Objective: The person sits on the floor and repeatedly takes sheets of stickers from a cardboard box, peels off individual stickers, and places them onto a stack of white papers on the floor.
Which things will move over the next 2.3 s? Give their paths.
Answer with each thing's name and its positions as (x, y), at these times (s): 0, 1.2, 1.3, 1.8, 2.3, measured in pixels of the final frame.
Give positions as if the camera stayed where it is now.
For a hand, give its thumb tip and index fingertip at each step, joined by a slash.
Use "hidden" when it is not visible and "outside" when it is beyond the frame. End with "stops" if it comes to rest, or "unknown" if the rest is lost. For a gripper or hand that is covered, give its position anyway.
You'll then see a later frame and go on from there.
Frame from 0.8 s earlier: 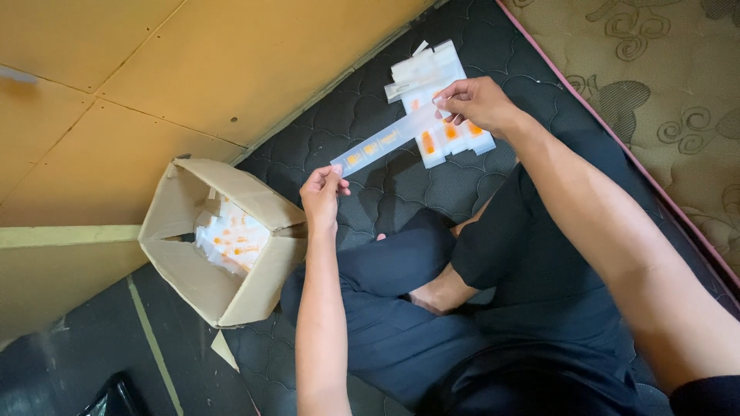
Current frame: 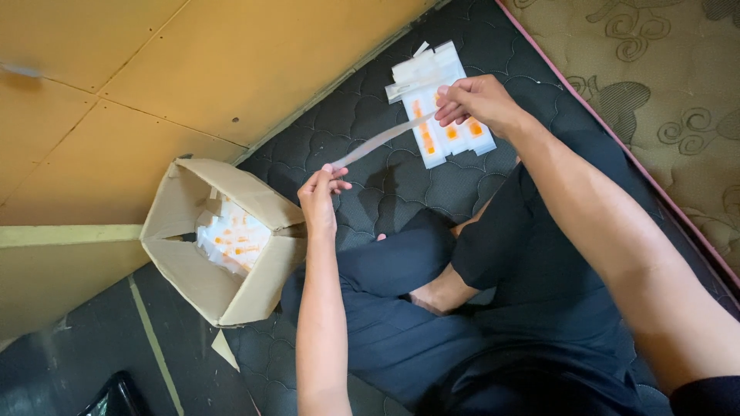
left hand: (328, 167)/(340, 165) (343, 174)/(332, 158) stops
right hand: (438, 93)/(437, 107) (442, 121)/(442, 104) stops

